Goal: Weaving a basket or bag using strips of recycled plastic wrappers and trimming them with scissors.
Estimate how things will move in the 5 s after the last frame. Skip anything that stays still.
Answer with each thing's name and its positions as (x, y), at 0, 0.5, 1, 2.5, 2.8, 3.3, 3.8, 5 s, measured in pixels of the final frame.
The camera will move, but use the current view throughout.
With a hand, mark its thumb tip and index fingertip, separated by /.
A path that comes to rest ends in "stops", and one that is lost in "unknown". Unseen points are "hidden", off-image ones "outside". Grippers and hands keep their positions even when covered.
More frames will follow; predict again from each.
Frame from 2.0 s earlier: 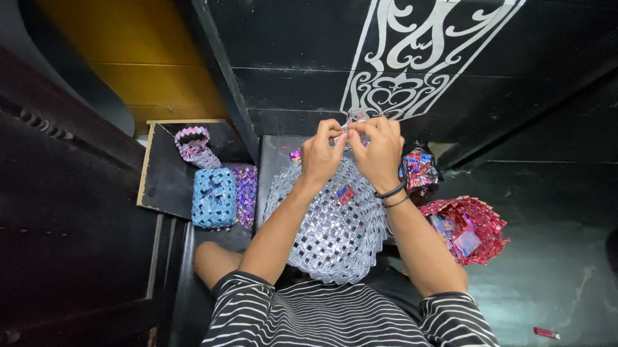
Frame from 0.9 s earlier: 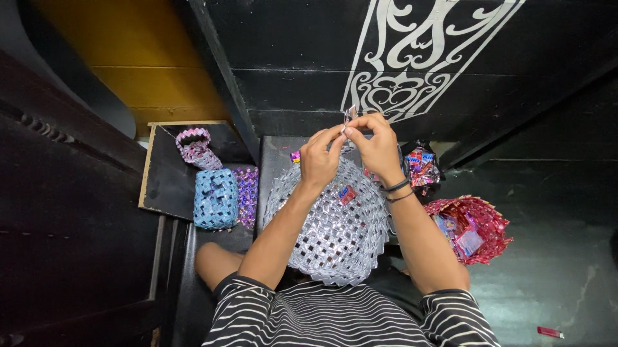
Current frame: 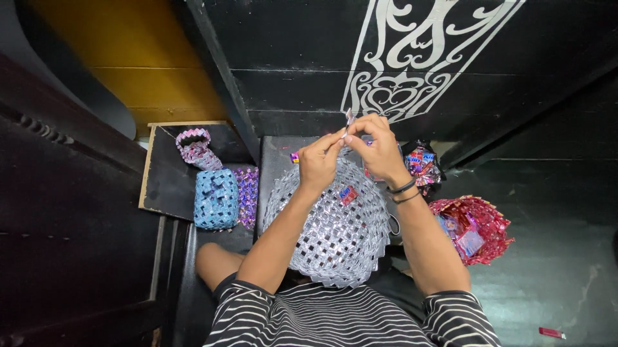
left hand: (342, 141)/(345, 131) (340, 138)/(341, 132) (339, 140)/(338, 132) (339, 117)/(337, 119) (338, 116)/(339, 118) (332, 131)/(323, 121) (320, 117)/(319, 118) (315, 113)/(315, 110)
right hand: (344, 137)/(348, 135) (344, 132)/(345, 131) (345, 131)/(343, 135) (341, 123)/(340, 120) (338, 127)/(339, 127) (338, 128)/(342, 120) (337, 124)/(337, 123) (327, 125)/(328, 129)

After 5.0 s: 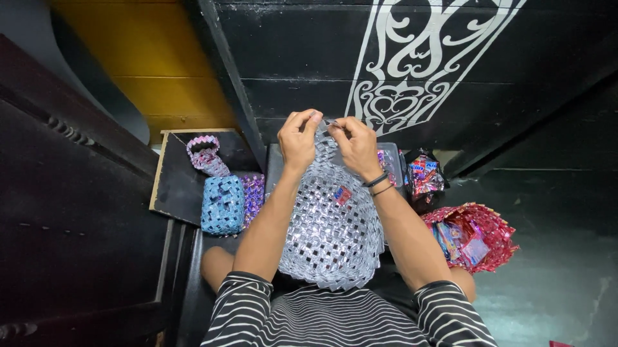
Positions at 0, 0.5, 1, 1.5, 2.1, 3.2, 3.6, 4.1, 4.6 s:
left hand: (319, 116)/(319, 113) (329, 121)/(329, 121) (326, 129)/(320, 115) (326, 130)/(316, 121) (323, 137)/(320, 129) (318, 146)/(313, 152) (312, 150)/(309, 147) (315, 157)/(309, 149) (310, 156)/(307, 150)
right hand: (330, 127)/(331, 131) (329, 127)/(331, 125) (330, 130)/(332, 128) (332, 129)/(330, 125) (332, 133)/(333, 125) (327, 144)/(330, 143) (324, 149)/(327, 141) (322, 147)/(326, 141) (323, 153)/(327, 153)

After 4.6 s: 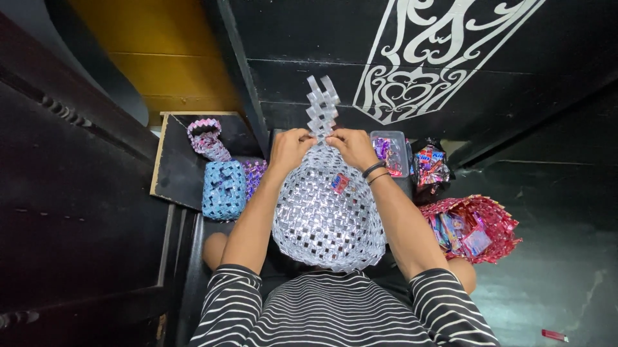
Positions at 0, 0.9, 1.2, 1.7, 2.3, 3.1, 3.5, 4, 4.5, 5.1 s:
silver woven basket: (327, 208) (329, 207) (329, 207) (328, 209) (328, 209) (328, 209) (328, 211) (327, 207) (327, 189) (329, 194)
red and blue plastic wrapper piece: (340, 182) (340, 182) (340, 182) (340, 182) (340, 182) (340, 182) (340, 182) (340, 182) (336, 188) (333, 193)
left hand: (314, 145)/(311, 138) (318, 142)/(311, 145) (321, 143)/(312, 145) (319, 142)/(310, 148) (319, 140)/(311, 146) (317, 144)/(311, 154) (320, 145)/(312, 154) (287, 172)/(288, 159) (287, 163)/(288, 157) (286, 166)/(288, 161)
right hand: (328, 142)/(331, 143) (332, 142)/(334, 138) (331, 140)/(334, 137) (329, 138)/(330, 135) (327, 141)/(326, 140) (328, 148)/(327, 141) (327, 147)/(330, 138) (356, 171)/(359, 161) (328, 178)/(321, 178) (341, 186)/(338, 185)

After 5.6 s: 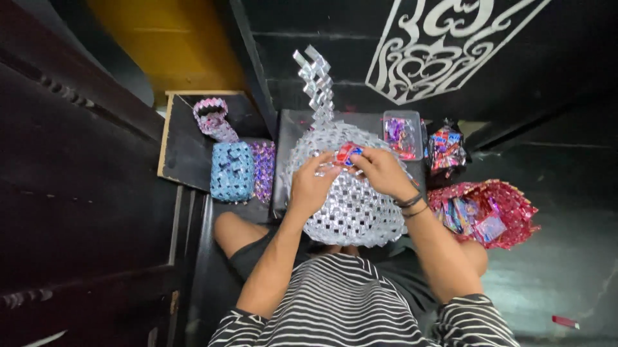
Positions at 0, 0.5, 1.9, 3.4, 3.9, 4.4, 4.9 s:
red and blue plastic wrapper piece: (348, 154) (362, 186) (354, 191) (358, 170) (366, 164) (354, 153) (353, 137)
left hand: (339, 170)/(332, 155) (349, 188)/(351, 195) (345, 192)/(346, 182) (347, 163)/(345, 161) (355, 177)/(351, 163) (356, 157)/(349, 155) (353, 151)/(345, 142)
right hand: (353, 157)/(354, 167) (356, 184)/(359, 183) (363, 194)/(358, 192) (355, 179)/(355, 177) (355, 172)/(364, 183) (358, 153)/(358, 147) (361, 141)/(351, 144)

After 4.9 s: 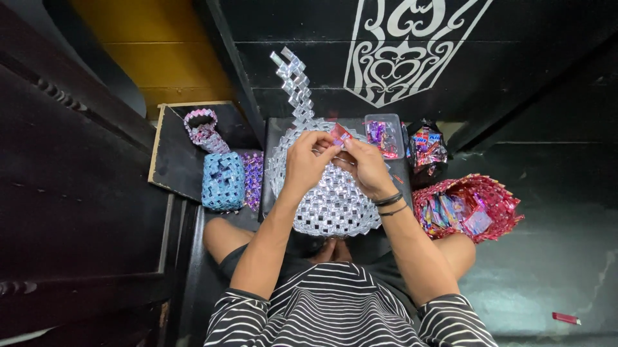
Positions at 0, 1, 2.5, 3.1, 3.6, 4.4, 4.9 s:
red and blue plastic wrapper piece: (340, 136) (333, 138) (343, 155) (344, 155) (337, 149) (345, 145) (342, 148)
left hand: (340, 150)/(333, 142) (340, 153)/(336, 145) (333, 154)/(335, 145) (341, 158)/(338, 153) (334, 153)/(332, 144) (343, 162)/(336, 144) (344, 160)/(339, 147)
right hand: (348, 140)/(339, 144) (343, 148)/(338, 140) (341, 157)/(336, 146) (346, 153)/(345, 151) (346, 158)/(350, 147) (352, 150)/(358, 144) (346, 154)/(349, 153)

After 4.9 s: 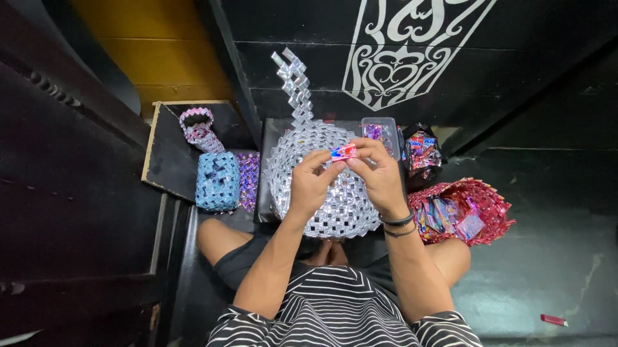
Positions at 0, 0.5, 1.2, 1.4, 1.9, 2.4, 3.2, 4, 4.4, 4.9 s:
left hand: (345, 165)/(339, 151) (342, 163)/(337, 158) (342, 163)/(336, 160) (335, 159)/(332, 157) (333, 159)/(333, 152) (333, 157)/(327, 149) (330, 160)/(326, 151) (314, 142)/(338, 144) (339, 162)/(344, 150) (336, 154)/(336, 142)
right hand: (348, 159)/(350, 158) (344, 164)/(346, 161) (348, 160)/(348, 159) (348, 156)/(347, 157) (339, 162)/(338, 164) (338, 162)/(336, 159) (341, 159)/(343, 160) (352, 159)/(350, 163) (341, 172)/(347, 170) (333, 170)/(342, 162)

